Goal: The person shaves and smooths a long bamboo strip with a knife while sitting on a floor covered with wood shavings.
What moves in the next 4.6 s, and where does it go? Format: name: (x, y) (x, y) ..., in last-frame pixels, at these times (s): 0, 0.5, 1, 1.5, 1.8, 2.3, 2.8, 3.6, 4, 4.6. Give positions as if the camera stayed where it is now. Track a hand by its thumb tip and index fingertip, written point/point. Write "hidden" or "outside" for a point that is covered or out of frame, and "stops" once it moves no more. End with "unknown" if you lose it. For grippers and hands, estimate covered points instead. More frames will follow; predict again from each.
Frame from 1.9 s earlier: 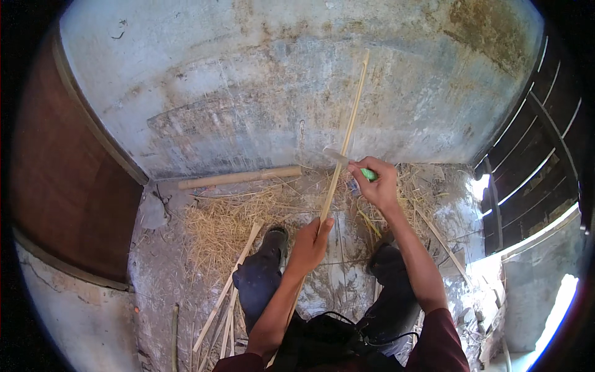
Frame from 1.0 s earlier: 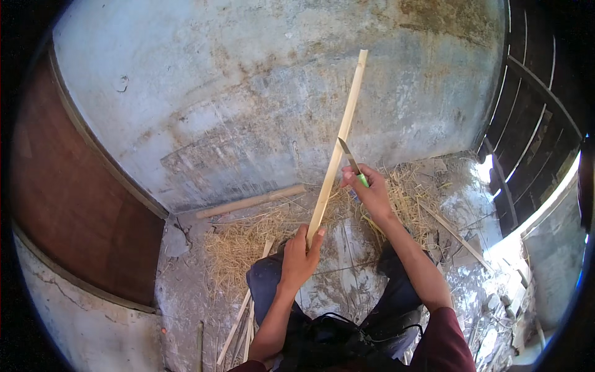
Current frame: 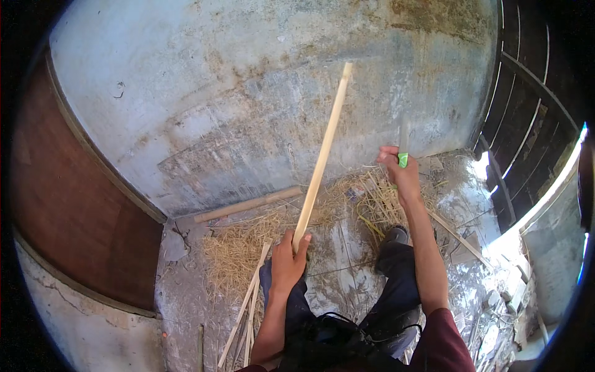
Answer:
long pale bamboo strip: (312, 191) (323, 191) (338, 199) (333, 208) (332, 197) (314, 183) (314, 179) (128, 210) (225, 230) (268, 235)
green-handled knife: (403, 153) (348, 178) (381, 159) (397, 150) (377, 160) (325, 211) (322, 206) (335, 195) (342, 183) (378, 167)
left hand: (309, 235)/(300, 242) (320, 233)/(313, 237) (311, 290)/(288, 257) (279, 287)/(282, 295) (283, 282)/(291, 296) (290, 273)/(301, 282) (287, 269)/(294, 278) (176, 237)/(188, 233) (187, 246)/(199, 237) (239, 253)/(253, 240)
right hand: (386, 154)/(384, 148) (336, 183)/(336, 176) (361, 163)/(359, 160) (378, 149)/(377, 143) (368, 166)/(374, 158) (326, 215)/(331, 208) (326, 210)/(327, 209) (332, 202)/(335, 206) (329, 197)/(337, 193) (357, 174)/(369, 170)

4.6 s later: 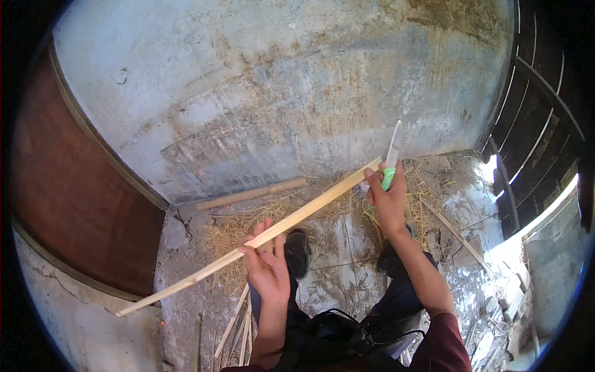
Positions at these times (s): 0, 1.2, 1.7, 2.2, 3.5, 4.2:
long pale bamboo strip: (271, 232) (323, 249) (325, 247) (302, 227) (335, 205) (324, 195)
green-handled knife: (390, 166) (424, 151) (427, 149) (395, 156) (367, 172) (335, 200)
left hand: (241, 249)/(255, 236) (274, 311)/(260, 300) (271, 307)/(263, 304) (279, 271)/(274, 276) (345, 215)/(333, 200) (332, 215)/(333, 212)
right hand: (367, 172)/(381, 168) (405, 147)/(415, 151) (411, 146)/(417, 149) (388, 160)/(389, 155) (350, 179)/(350, 182) (339, 207)/(344, 196)

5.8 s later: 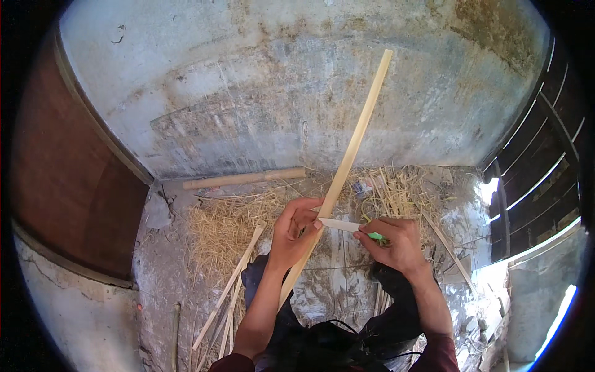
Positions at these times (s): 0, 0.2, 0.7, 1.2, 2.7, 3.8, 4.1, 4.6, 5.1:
green-handled knife: (358, 229) (360, 227) (380, 209) (360, 232) (366, 218) (359, 225) (367, 213) (347, 224) (347, 213)
left hand: (321, 224)/(317, 200) (322, 224)/(317, 201) (326, 227)/(311, 195) (316, 225)/(309, 200) (328, 228)/(317, 212) (302, 217)/(297, 206) (300, 218)/(297, 206) (296, 213)/(300, 207) (319, 222)/(331, 240)
right hand: (361, 235)/(366, 232) (362, 233)/(368, 231) (380, 216)/(386, 214) (364, 236)/(369, 233) (367, 223)/(372, 221) (361, 231)/(365, 227) (368, 220)/(372, 218) (350, 229)/(354, 226) (348, 220)/(356, 214)

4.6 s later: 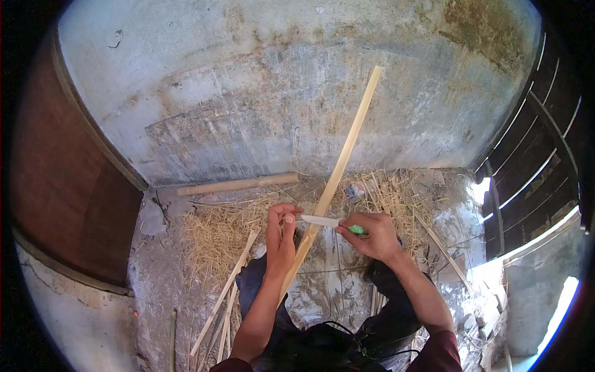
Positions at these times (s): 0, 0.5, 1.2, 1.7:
green-handled knife: (339, 224) (339, 213) (337, 213) (337, 207)
left hand: (290, 215)/(293, 209) (312, 223)/(324, 241) (323, 235)/(320, 254) (322, 233)/(314, 255)
right hand: (343, 229)/(346, 226) (341, 220)/(348, 215) (335, 218)/(343, 216) (334, 210)/(342, 210)

